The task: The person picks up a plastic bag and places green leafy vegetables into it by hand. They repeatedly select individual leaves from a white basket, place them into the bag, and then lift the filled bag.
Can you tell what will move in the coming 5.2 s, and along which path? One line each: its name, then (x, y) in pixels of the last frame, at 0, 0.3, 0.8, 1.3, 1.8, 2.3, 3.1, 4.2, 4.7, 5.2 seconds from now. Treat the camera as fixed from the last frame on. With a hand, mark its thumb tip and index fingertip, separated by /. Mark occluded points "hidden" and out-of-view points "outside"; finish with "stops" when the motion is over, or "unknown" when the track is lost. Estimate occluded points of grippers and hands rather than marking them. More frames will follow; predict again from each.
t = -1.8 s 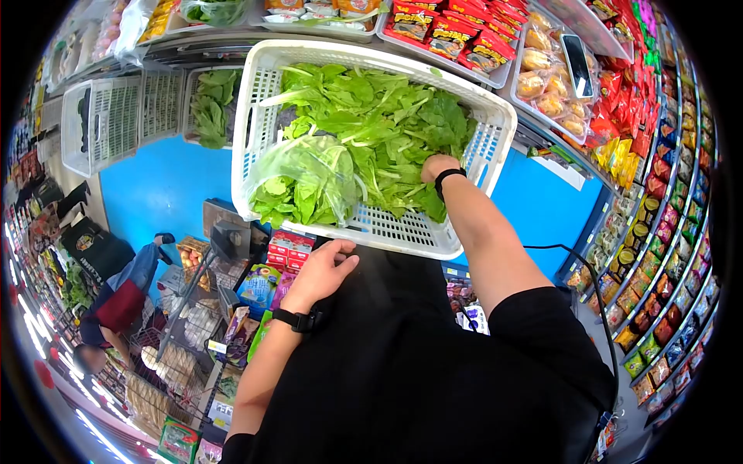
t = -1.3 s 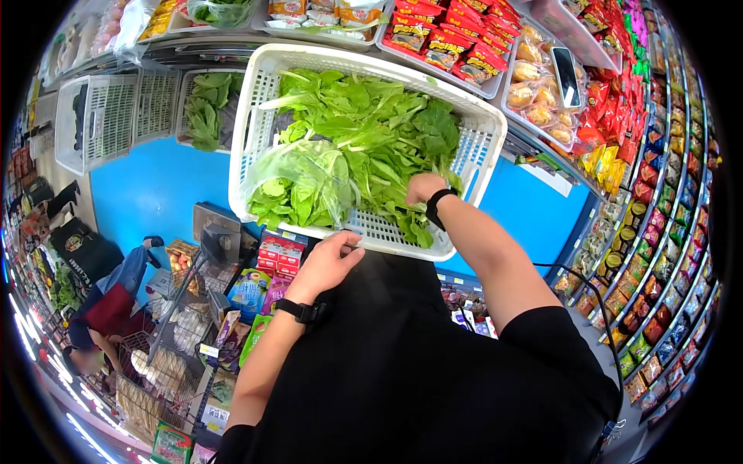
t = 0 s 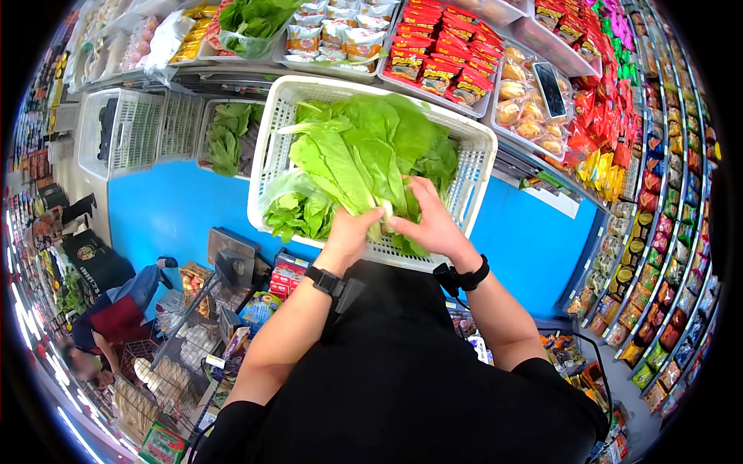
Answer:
bunch of broad green leaves: (358, 157) (345, 156) (394, 171) (427, 187) (426, 192) (365, 164) (302, 140) (325, 166) (452, 223) (356, 151)
left hand: (382, 207)/(378, 187) (374, 206)/(371, 187) (391, 227)/(379, 203) (415, 237)/(403, 203) (380, 130)/(373, 118) (327, 146)/(328, 133) (271, 202)/(266, 164) (278, 202)/(283, 177) (276, 157)/(275, 144) (290, 216)/(310, 193)
right hand: (391, 221)/(398, 180) (409, 184)/(406, 182) (427, 176)/(426, 173) (448, 183)/(417, 189) (421, 207)/(438, 195) (402, 189)/(402, 188) (298, 184)/(308, 184) (279, 217)/(291, 196) (367, 212)/(387, 200) (282, 230)/(311, 219)

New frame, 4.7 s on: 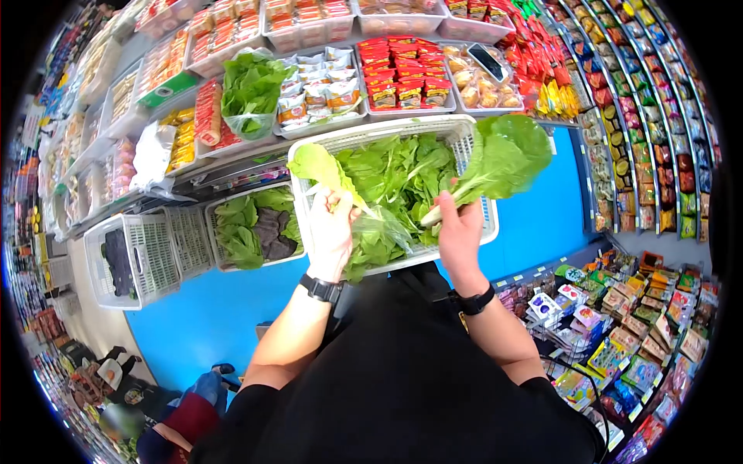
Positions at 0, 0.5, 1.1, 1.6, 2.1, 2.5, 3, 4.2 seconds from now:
clear plastic bag of greens: (374, 238) (374, 238) (374, 238) (374, 238) (352, 244) (354, 243) (356, 240) (355, 231)
bunch of broad green leaves: (497, 165) (420, 149) (356, 155) (411, 206) (413, 219) (369, 252) (369, 253) (363, 249)
left hand: (347, 191)/(341, 183) (393, 218)/(395, 198) (359, 212)/(376, 189) (378, 244)/(372, 212) (332, 264)/(316, 251) (333, 256)/(330, 247) (341, 239)/(338, 238) (341, 232)/(340, 234)
right hand: (444, 188)/(449, 177) (396, 227)/(409, 213) (437, 195)/(441, 187) (444, 190)/(411, 184) (419, 217)/(417, 205) (385, 263)/(376, 247) (393, 261)/(381, 247) (375, 234)/(368, 227)

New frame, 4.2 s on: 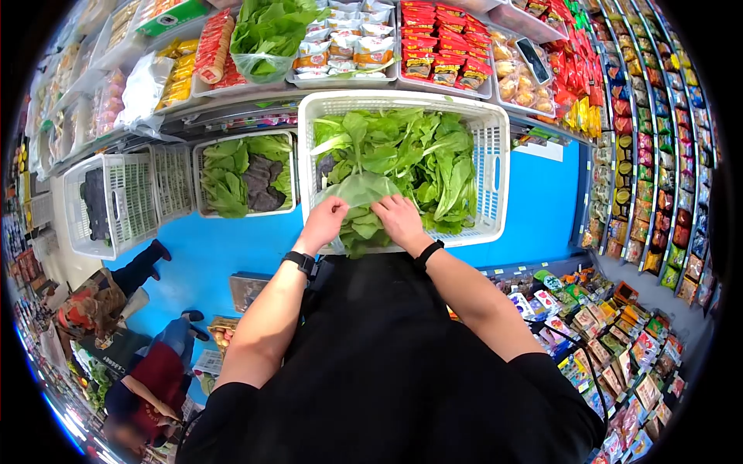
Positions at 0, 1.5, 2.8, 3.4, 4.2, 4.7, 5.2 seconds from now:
clear plastic bag of greens: (363, 209) (423, 201) stops
leafy green plant with pale stalks: (453, 186) (480, 165) (486, 147) (485, 148) (499, 148) (477, 163) (429, 148)
single narrow green leaf: hidden hidden hidden hidden (509, 129) (501, 154) (491, 147)
left hand: (346, 204)/(343, 205) (457, 211)/(447, 203) (483, 204)/(475, 188) (486, 206)/(472, 188) (499, 202)/(485, 180) (491, 197)/(487, 189) (449, 189)/(443, 178)
right hand: (382, 213)/(375, 204) (474, 196)/(473, 191) (491, 193)/(489, 191) (496, 189)/(484, 186) (501, 184)/(491, 182) (490, 191)/(489, 194) (488, 176)/(483, 174)

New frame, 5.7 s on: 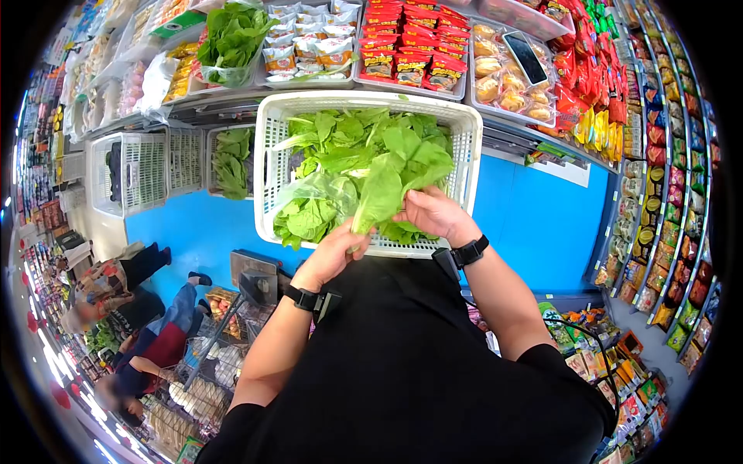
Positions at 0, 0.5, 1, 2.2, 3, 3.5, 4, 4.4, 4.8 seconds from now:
clear plastic bag of greens: (313, 206) (282, 208) (271, 208) (287, 207) (300, 208) stops
leafy green plant with pale stalks: (395, 177) (360, 190) (299, 221) (281, 224) hidden hidden hidden hidden hidden
long-leaved green with white stem: (388, 168) (388, 168) (388, 168) (388, 168) (388, 168) (402, 172) (413, 150) (373, 156) (389, 158)
left hand: (363, 232)/(374, 224) (271, 222)/(255, 212) (271, 222)/(267, 222) (262, 214)/(265, 213) (251, 211)/(251, 206) (299, 222)/(298, 217) (382, 228)/(382, 221) (385, 204)/(391, 192) (397, 223)/(394, 202)
right hand: (407, 186)/(390, 175) (358, 196)/(353, 189) (294, 232)/(292, 217) (276, 225)/(272, 219) (366, 198)/(368, 195) (371, 185)/(372, 179) (440, 171)/(448, 159) (406, 231)/(397, 222) (393, 207)/(392, 195)

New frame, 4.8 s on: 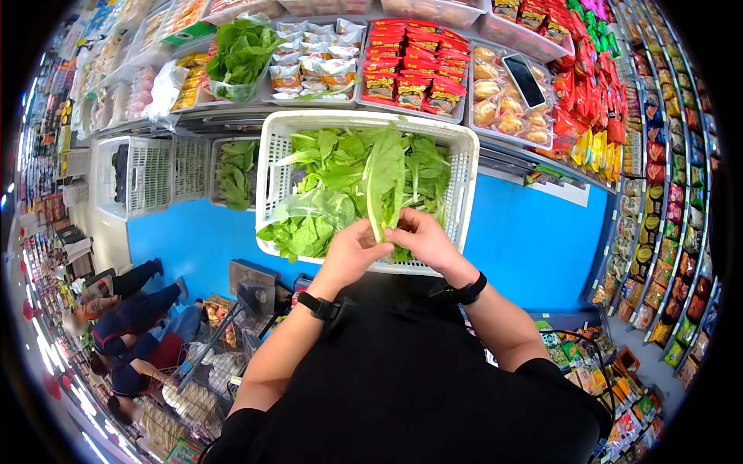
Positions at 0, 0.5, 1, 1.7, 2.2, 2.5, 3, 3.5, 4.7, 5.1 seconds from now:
long-leaved green with white stem: (385, 180) (383, 173) (364, 174) (347, 223) (332, 224) (325, 218) (324, 224) (299, 229) (290, 228) (286, 235)
left hand: (390, 243)/(388, 223) (381, 228)/(375, 208) (380, 241)/(368, 211) (315, 277)/(313, 260) (278, 221)/(278, 214) (284, 209)/(284, 209) (289, 210)/(287, 207) (289, 208)/(290, 207) (281, 215)/(282, 214) (282, 226)/(282, 227)
right hand: (387, 228)/(386, 216) (396, 217)/(397, 211) (403, 205)/(407, 184) (353, 229)/(350, 210) (324, 230)/(334, 220) (316, 225)/(328, 213) (309, 236)/(323, 228) (291, 246)/(327, 221) (291, 241)/(301, 215) (285, 256)/(289, 234)

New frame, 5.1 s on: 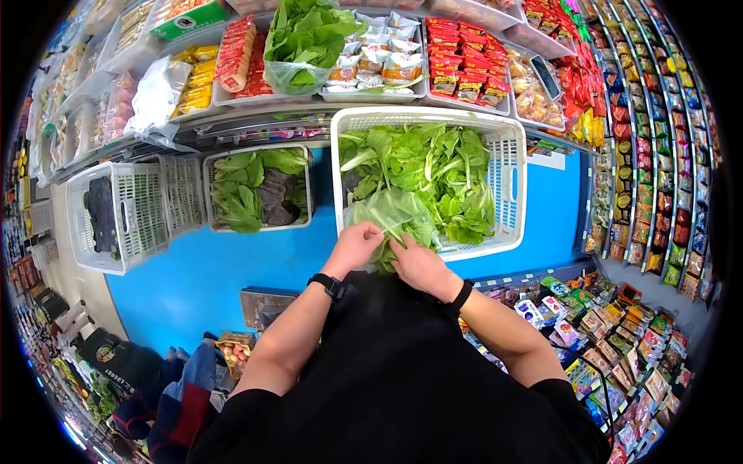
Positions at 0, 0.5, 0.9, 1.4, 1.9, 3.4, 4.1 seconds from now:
clear plastic bag of greens: (392, 224) (388, 219) (392, 219) (403, 219) (421, 226) (496, 217) (496, 217)
long-leaved green with white stem: (389, 241) (391, 238) (386, 241) (390, 238) (413, 239) hidden hidden
leafy green with thin stalks: hidden hidden hidden hidden hidden (496, 165) (531, 163)
left hand: (381, 233)/(377, 234) (387, 225)/(384, 225) (381, 219)/(378, 220) (374, 223)/(371, 223) (378, 218)/(375, 210) (505, 221)/(500, 215) (529, 206)/(521, 201)
right hand: (396, 263)/(395, 239) (397, 256)/(403, 231) (387, 238)/(391, 220) (390, 244)/(391, 223) (474, 217)/(474, 211) (530, 174)/(526, 168) (536, 200)/(528, 199)

